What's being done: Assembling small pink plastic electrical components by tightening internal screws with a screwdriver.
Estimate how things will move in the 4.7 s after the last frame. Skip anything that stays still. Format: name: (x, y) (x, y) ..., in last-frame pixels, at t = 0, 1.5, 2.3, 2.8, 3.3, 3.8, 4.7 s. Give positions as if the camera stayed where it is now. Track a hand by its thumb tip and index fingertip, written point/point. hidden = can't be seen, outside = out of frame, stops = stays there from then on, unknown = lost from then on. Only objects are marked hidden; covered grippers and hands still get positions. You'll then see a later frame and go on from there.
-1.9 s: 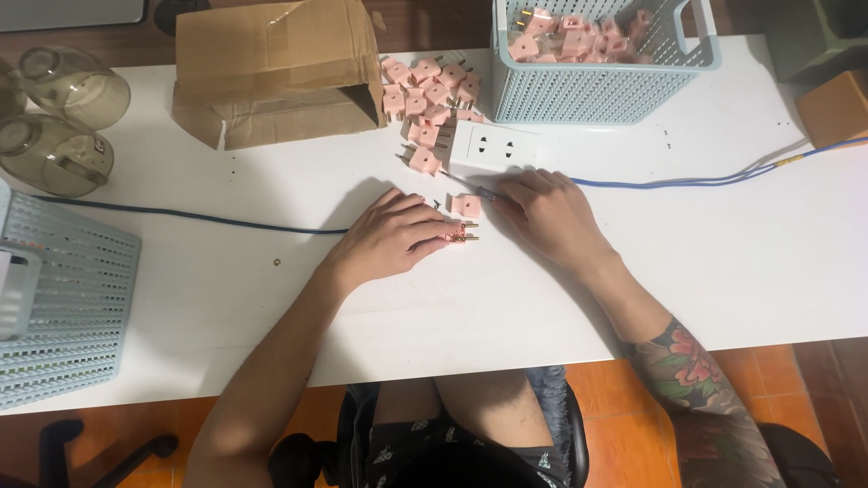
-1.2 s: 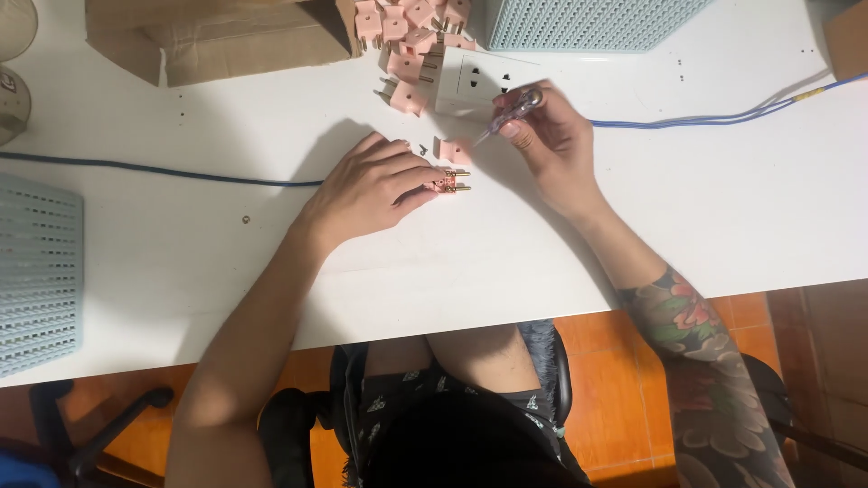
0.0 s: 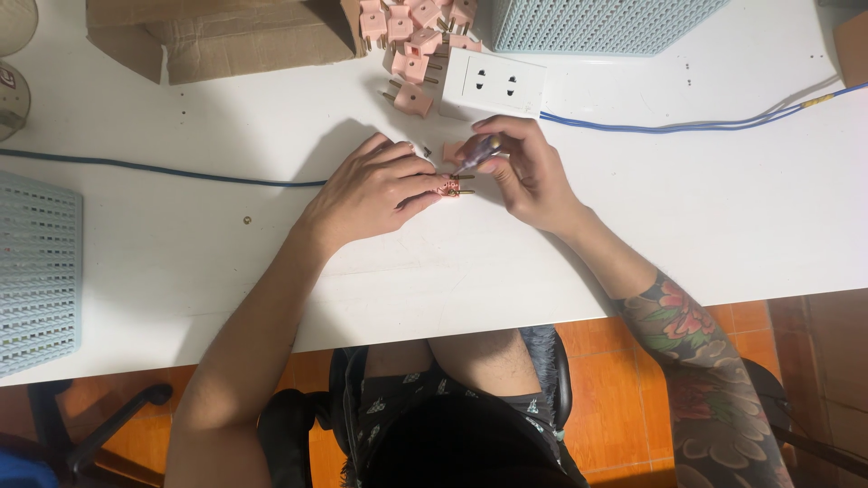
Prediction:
right hand: (474, 165)/(473, 127) (479, 146)/(459, 117) (479, 153)/(466, 124) (472, 157)/(469, 132) (486, 144)/(471, 115) (476, 147)/(469, 117) (464, 163)/(460, 129)

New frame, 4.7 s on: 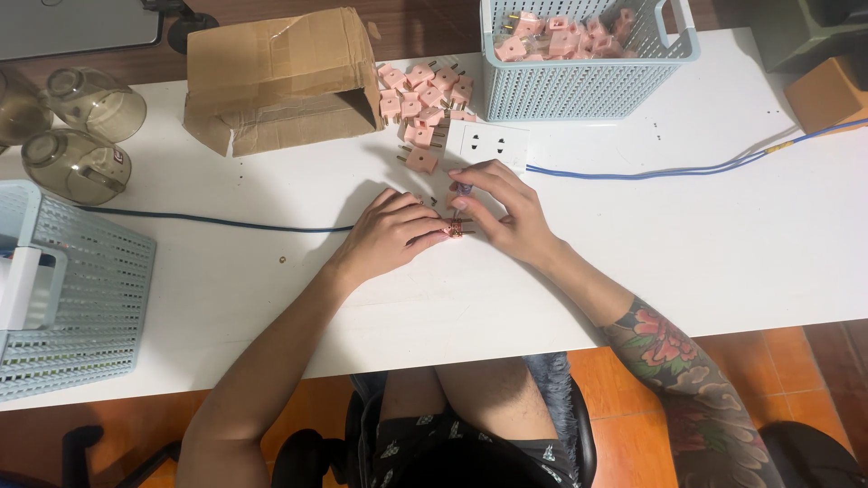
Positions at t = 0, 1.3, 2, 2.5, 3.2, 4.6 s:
left hand: (448, 236)/(448, 227) (443, 232)/(446, 227) (441, 234)/(443, 229) (445, 224)/(443, 224) (443, 223)/(444, 218) (432, 219)/(444, 211)
right hand: (457, 201)/(452, 175) (472, 202)/(477, 194) (463, 230)/(466, 221) (455, 225)/(456, 218) (455, 223)/(452, 216) (457, 220)/(458, 207)

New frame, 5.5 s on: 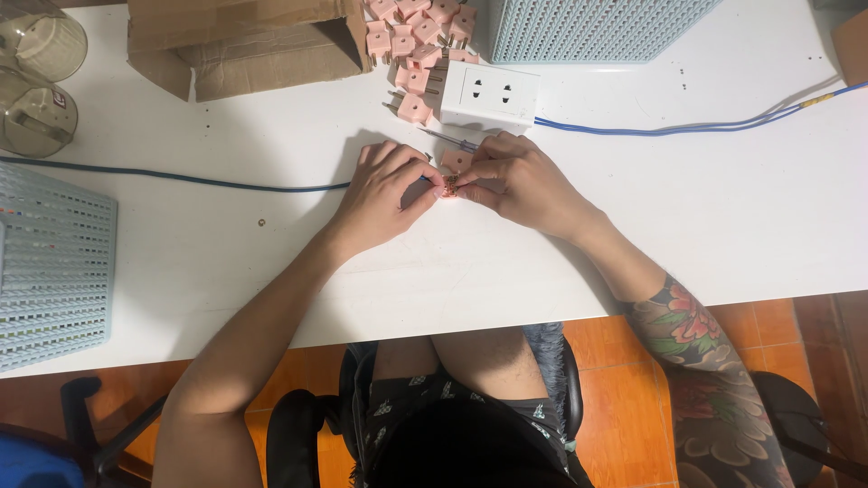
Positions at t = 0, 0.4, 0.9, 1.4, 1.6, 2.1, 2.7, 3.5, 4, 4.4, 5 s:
left hand: (437, 192)/(434, 184) (437, 193)/(435, 184) (445, 193)/(449, 189) (448, 208)/(452, 203) (448, 207)/(450, 201) (450, 215)/(436, 207) (444, 201)/(433, 198) (443, 197)/(431, 194) (434, 184)/(442, 189) (432, 177)/(441, 183) (432, 174)/(440, 182)
right hand: (457, 194)/(456, 184) (460, 192)/(458, 181) (451, 204)/(452, 195) (452, 222)/(450, 209) (454, 219)/(451, 206) (451, 220)/(449, 207) (451, 205)/(454, 193) (448, 200)/(456, 189) (449, 182)/(451, 170) stops

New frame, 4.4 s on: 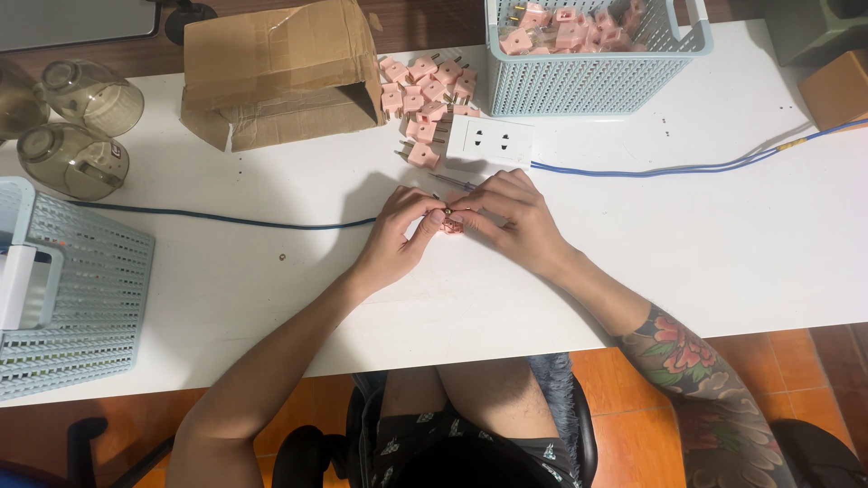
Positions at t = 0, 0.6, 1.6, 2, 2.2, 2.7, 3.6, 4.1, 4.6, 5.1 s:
left hand: (439, 214)/(447, 220) (439, 211)/(446, 219) (441, 216)/(441, 225) (440, 214)/(440, 223) (439, 215)/(442, 222) (448, 229)/(443, 216) (441, 227)/(441, 221) stops

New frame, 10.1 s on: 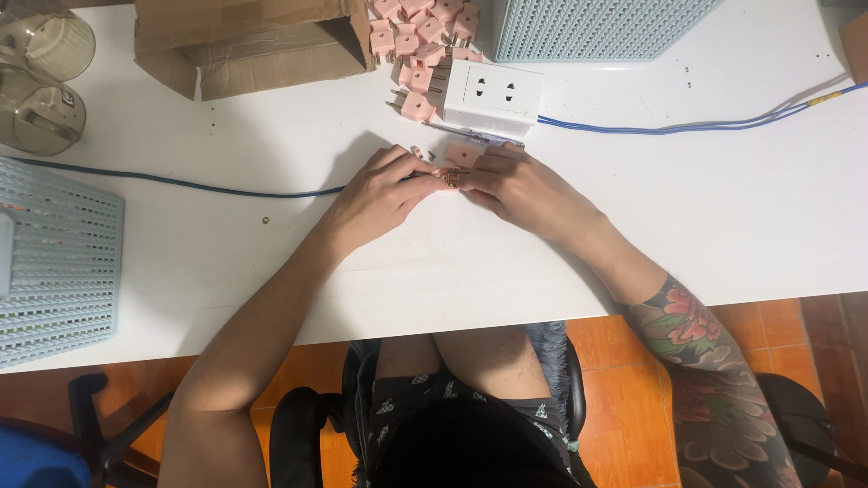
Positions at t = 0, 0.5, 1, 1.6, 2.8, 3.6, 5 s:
small clear-handled screwdriver: (476, 134) (476, 134) (476, 134) (464, 129) (472, 145) (466, 158) (465, 162)
right hand: (460, 194)/(459, 194) (463, 185)/(462, 184) (460, 184)/(458, 184) (467, 148)/(470, 136) (483, 135)/(464, 112) (475, 151)/(452, 141) (471, 156)/(449, 158)

